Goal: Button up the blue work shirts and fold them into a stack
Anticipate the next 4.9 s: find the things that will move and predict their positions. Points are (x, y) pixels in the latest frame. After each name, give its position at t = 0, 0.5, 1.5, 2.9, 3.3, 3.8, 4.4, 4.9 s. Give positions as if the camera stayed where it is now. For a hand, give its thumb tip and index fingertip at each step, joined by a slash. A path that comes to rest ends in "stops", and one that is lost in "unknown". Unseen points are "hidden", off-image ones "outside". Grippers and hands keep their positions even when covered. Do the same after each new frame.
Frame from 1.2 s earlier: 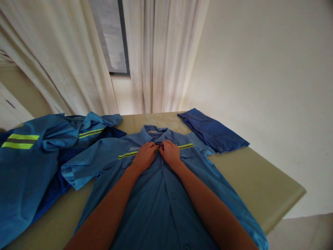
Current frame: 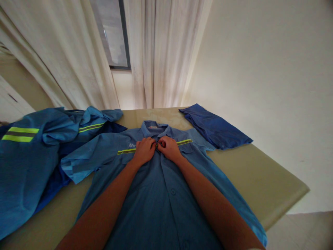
blue short-sleeved work shirt with yellow chest stripe: (160, 172) (161, 172) (161, 173) (162, 170) (164, 173) (165, 175) (166, 174) (163, 166)
left hand: (155, 144)/(156, 146) (155, 143)/(156, 144) (156, 141)/(156, 143) (158, 139)/(156, 134) (161, 149)/(161, 150) (163, 155)/(164, 154) (163, 153)/(166, 154) (158, 141)/(158, 136)
right hand: (159, 145)/(159, 144) (160, 143)/(160, 143) (159, 144)/(158, 143) (156, 161)/(161, 152) (168, 155)/(167, 155) (168, 154)/(168, 154) (168, 153)/(168, 155) (165, 170)/(171, 169)

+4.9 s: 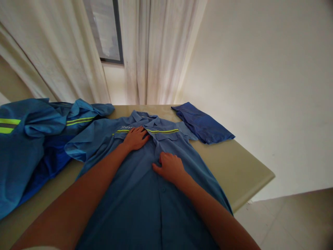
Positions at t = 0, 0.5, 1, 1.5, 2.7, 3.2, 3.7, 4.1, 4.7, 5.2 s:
blue short-sleeved work shirt with yellow chest stripe: (154, 160) (156, 160) (155, 161) (154, 160) (149, 149) stops
left hand: (149, 136)/(150, 131) (159, 161)/(160, 158) (156, 160)/(159, 159) (155, 159)/(158, 160) (144, 139)/(145, 139) (159, 160)/(156, 162) (159, 161)/(154, 163) (157, 164)/(155, 163) (155, 162)/(153, 165) (155, 162)/(153, 163)
right hand: (155, 163)/(161, 162) (163, 159)/(163, 160) (163, 160)/(164, 162) (162, 158)/(162, 161) (161, 158)/(158, 158) (164, 157)/(161, 156) (160, 159)/(160, 159) (161, 162)/(162, 162) stops

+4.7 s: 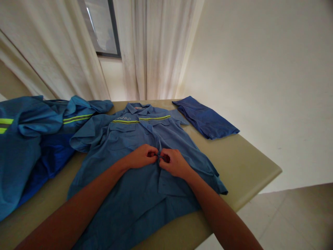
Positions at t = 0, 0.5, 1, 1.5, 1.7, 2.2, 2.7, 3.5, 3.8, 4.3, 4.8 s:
blue short-sleeved work shirt with yellow chest stripe: (150, 148) (151, 148) (150, 148) (150, 148) (150, 148) (148, 150) (148, 153) (151, 161) (151, 160) (157, 169) (153, 169)
left hand: (157, 160)/(155, 162) (157, 159)/(154, 161) (155, 160)/(153, 160) (161, 156)/(152, 158) (161, 157)/(154, 158) (157, 176)/(161, 163) (149, 211)/(150, 216) unknown
right hand: (161, 161)/(164, 163) (162, 159)/(163, 161) (160, 160)/(162, 162) (160, 160)/(163, 163) (161, 157)/(165, 160) (168, 154)/(168, 156) (178, 188)/(174, 192) (188, 233)/(181, 234) (218, 185)/(220, 174) (235, 202)/(236, 194) (228, 203)/(228, 199)

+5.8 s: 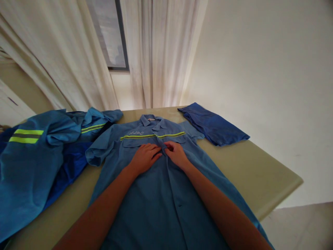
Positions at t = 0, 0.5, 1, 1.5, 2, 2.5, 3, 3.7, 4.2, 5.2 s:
right hand: (165, 150)/(162, 147) (167, 145)/(166, 147) (163, 149)/(163, 149) (167, 145)/(168, 146) (169, 144)/(168, 142) (163, 150)/(162, 149) stops

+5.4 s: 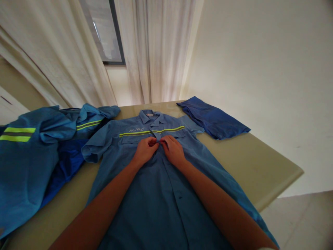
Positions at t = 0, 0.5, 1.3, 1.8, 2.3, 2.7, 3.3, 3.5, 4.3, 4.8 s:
blue short-sleeved work shirt with yellow chest stripe: (164, 163) (165, 162) (164, 163) (164, 163) (164, 163) (164, 162) (164, 162) (164, 162) (162, 156) (164, 155)
left hand: (158, 144)/(159, 142) (159, 144)/(157, 141) (161, 142)/(159, 142) (160, 141)/(159, 140) (159, 142)/(161, 141) (159, 142)/(159, 141) (162, 145)/(159, 143) (161, 145)/(159, 145) (156, 136)/(158, 137) (167, 156)/(169, 158)
right hand: (163, 142)/(160, 142) (163, 142)/(160, 142) (164, 144)/(161, 142) (162, 145)/(162, 145) (163, 144)/(163, 143) (163, 143)/(162, 142) (163, 143)/(162, 142) (163, 144)/(162, 143) (173, 148)/(170, 146) (177, 154)/(172, 145)

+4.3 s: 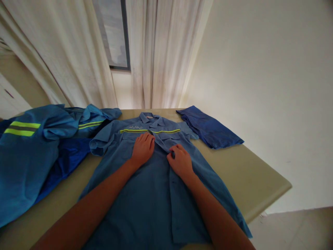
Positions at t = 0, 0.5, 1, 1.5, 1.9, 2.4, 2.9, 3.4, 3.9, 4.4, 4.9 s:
left hand: (154, 141)/(156, 141) (164, 161)/(165, 163) (167, 161)/(168, 160) (166, 159)/(168, 158) (164, 158)/(166, 158) (163, 157)/(165, 156) (165, 156)/(160, 152) (165, 156)/(160, 153) (163, 156)/(157, 150) (162, 156)/(157, 152) (163, 155)/(158, 153)
right hand: (170, 154)/(167, 152) (173, 160)/(169, 151) (176, 157)/(174, 159) (171, 158)/(171, 158) (170, 158)/(170, 157) (168, 156)/(168, 160) (166, 158)/(165, 158) (166, 159)/(165, 158) (165, 158)/(162, 156) (162, 161)/(163, 157) (164, 161)/(162, 159)

